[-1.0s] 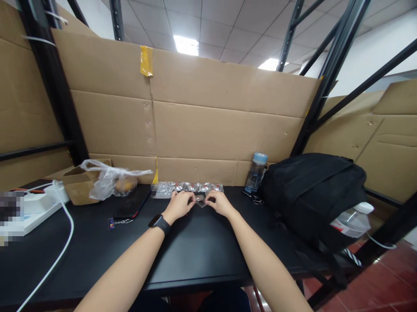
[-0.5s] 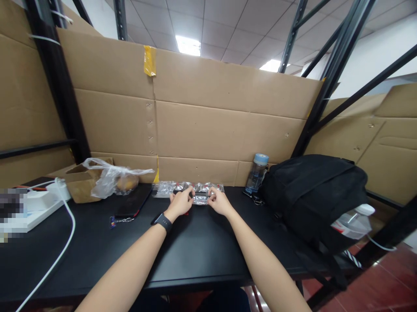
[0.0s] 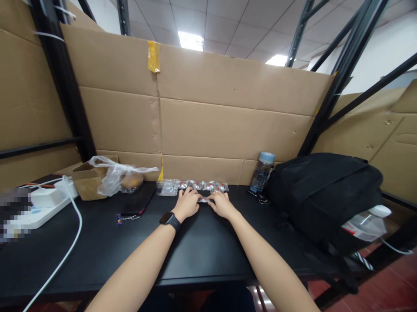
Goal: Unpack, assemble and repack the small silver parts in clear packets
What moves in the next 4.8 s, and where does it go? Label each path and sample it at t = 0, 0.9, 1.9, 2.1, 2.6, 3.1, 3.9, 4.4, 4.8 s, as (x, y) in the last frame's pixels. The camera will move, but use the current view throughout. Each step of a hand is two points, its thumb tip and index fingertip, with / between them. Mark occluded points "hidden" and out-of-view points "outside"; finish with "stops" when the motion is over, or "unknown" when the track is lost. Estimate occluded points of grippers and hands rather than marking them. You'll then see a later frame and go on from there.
round silver disc: hidden hidden (224, 207) (224, 207) (225, 208) (213, 191) (210, 193) (212, 193) (204, 200)
small red cord: hidden hidden (190, 212) (189, 213) (198, 198) (202, 192) (203, 193) (206, 195) (208, 203)
left hand: (198, 202)/(203, 200) (197, 197)/(200, 192) (189, 207)/(192, 208) (186, 208)/(188, 211) (198, 199)/(198, 200) (203, 194)/(204, 194) (203, 194)/(205, 194) (205, 192)/(205, 194) (207, 204)/(208, 203)
right hand: (209, 203)/(206, 201) (211, 202)/(209, 194) (225, 215)/(220, 203) (226, 215)/(223, 206) (227, 213)/(224, 205) (208, 201)/(208, 188) (204, 199)/(208, 195) (207, 195)/(207, 197) (210, 202)/(210, 203)

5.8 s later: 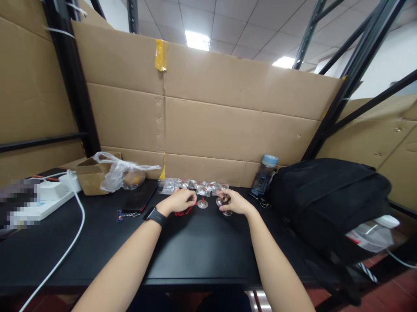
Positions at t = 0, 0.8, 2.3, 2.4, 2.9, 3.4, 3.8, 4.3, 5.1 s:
round silver disc: (203, 205) (203, 205) (203, 205) (203, 205) (204, 194) (207, 193) (208, 193) (216, 192) (223, 188)
round silver disc: (221, 201) (213, 192) (205, 191) (201, 191) (201, 192) (205, 192) (206, 192) (216, 190) (222, 187)
small clear zip packet: hidden hidden hidden hidden hidden hidden hidden (163, 186) (196, 183)
small red cord: (203, 201) (203, 201) (203, 201) (203, 201) (206, 195) (205, 197) (208, 195) (216, 192) (223, 187)
small red cord: (194, 204) (206, 190) (208, 191) (198, 189) (196, 191) hidden hidden hidden hidden
left hand: (193, 203)/(194, 205) (204, 190)/(205, 192) (201, 193)/(202, 193) (197, 190)/(198, 191) (198, 193)/(199, 194) (202, 193)/(203, 193) (199, 195)/(203, 189) (164, 190)/(164, 191) (192, 190)/(193, 191)
right hand: (221, 210)/(217, 197) (206, 198)/(209, 188) (209, 195)/(208, 195) (206, 201)/(205, 195) (207, 196)/(208, 198) (206, 194)/(207, 189) (204, 200)/(205, 188) (209, 197)/(211, 187) (216, 192)/(218, 183)

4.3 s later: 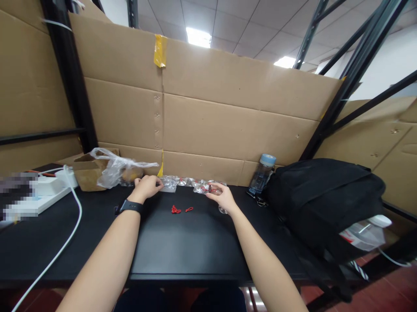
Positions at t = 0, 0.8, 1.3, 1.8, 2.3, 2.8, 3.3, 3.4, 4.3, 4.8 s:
round silver disc: (214, 190) (220, 187) (219, 195) (214, 200) (211, 201) (208, 198) (209, 199) (209, 200) hidden hidden
round silver disc: (214, 188) (220, 185) (219, 193) (214, 198) (211, 200) (209, 197) (210, 198) (209, 199) hidden hidden
small clear zip packet: (161, 184) (194, 181) (209, 200) (205, 200) (204, 201) (204, 200) (206, 201) stops
left hand: (162, 187)/(162, 188) (189, 188)/(191, 189) (204, 213)/(208, 208) (202, 217)/(208, 211) (201, 219)/(208, 212) (200, 217)/(207, 211) stops
right hand: (207, 195)/(208, 185) (214, 190)/(216, 182) (216, 203)/(214, 192) (209, 211)/(212, 203) (210, 209)/(208, 205) (206, 205)/(209, 200) (209, 206)/(210, 198) (207, 208)/(209, 199) (217, 208)/(212, 204) (219, 207)/(212, 203)

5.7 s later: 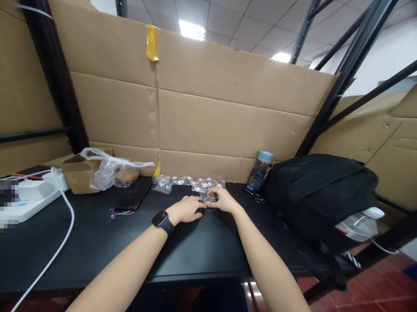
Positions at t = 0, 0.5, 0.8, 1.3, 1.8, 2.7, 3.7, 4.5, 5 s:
small clear zip packet: (208, 200) (207, 200) (209, 203) (204, 204) (205, 196) (202, 196) (199, 193) (196, 191) (200, 188)
left hand: (200, 215)/(207, 208) (200, 214)/(208, 211) (199, 210)/(206, 208) (196, 206)/(203, 203) (200, 198)/(198, 202) (190, 199)/(201, 197) (194, 190)/(196, 183) (184, 188)/(188, 181) (179, 189)/(181, 188)
right hand: (210, 206)/(207, 196) (210, 201)/(208, 194) (209, 200)/(207, 196) (213, 205)/(210, 202) (212, 198)/(212, 200) (212, 202)/(205, 199) (202, 198)/(202, 189) (204, 193)/(206, 185) (211, 199)/(210, 190)

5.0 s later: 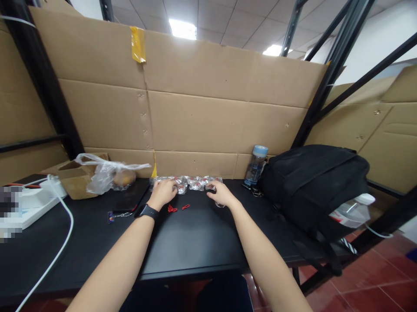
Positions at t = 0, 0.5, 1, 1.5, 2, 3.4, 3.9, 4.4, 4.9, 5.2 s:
round silver disc: (220, 204) (219, 202) (212, 190) (204, 187) (204, 187) (204, 186) (203, 187) (202, 187) (196, 187) (196, 188)
small red cord: (186, 206) (185, 208) (196, 194) (197, 188) stops
left hand: (176, 189)/(178, 187) (188, 205)/(186, 204) (195, 195)/(194, 196) (197, 187)/(199, 188) (196, 189)/(198, 189) (197, 187)/(198, 188) (196, 186)/(198, 189) (196, 187)/(198, 187) stops
right hand: (208, 196)/(206, 188) (220, 208)/(216, 198) (211, 199)/(209, 188) (199, 194)/(201, 183) (197, 195)/(200, 187) (198, 193)/(202, 186) (198, 193)/(201, 185) (198, 192)/(201, 187) (200, 187)/(200, 189) (201, 188)/(202, 191)

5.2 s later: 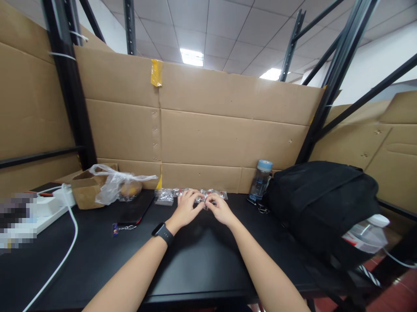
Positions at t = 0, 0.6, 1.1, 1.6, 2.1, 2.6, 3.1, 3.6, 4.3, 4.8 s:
round silver disc: (201, 202) (206, 208) (205, 220) stops
round silver disc: hidden hidden hidden (223, 217) (222, 217) (219, 201) (210, 199) (207, 199) (200, 200) (200, 203)
small red cord: (205, 202) (208, 207) (205, 217) (206, 221) stops
small red cord: hidden hidden (176, 223) (177, 223) (178, 222) (185, 210) (199, 197) (201, 199) (201, 202) (204, 205)
small clear zip packet: hidden (165, 197) (166, 197) (190, 189) (187, 198) (187, 198) hidden hidden hidden hidden
left hand: (200, 203)/(204, 200) (206, 215)/(207, 209) (162, 204)/(171, 198) (191, 198)/(193, 198) (180, 220)/(180, 217) (186, 212)/(188, 213) (199, 198)/(200, 199) (198, 199)/(200, 200) (199, 201)/(199, 202) (200, 204)/(203, 198)
right hand: (206, 202)/(207, 206) (208, 202)/(208, 204) (207, 213)/(207, 216) (221, 227)/(218, 212) (223, 225)/(220, 214) (215, 210)/(214, 199) (203, 205)/(206, 195) (201, 207)/(203, 198) (202, 203)/(202, 204) (205, 205)/(205, 207)

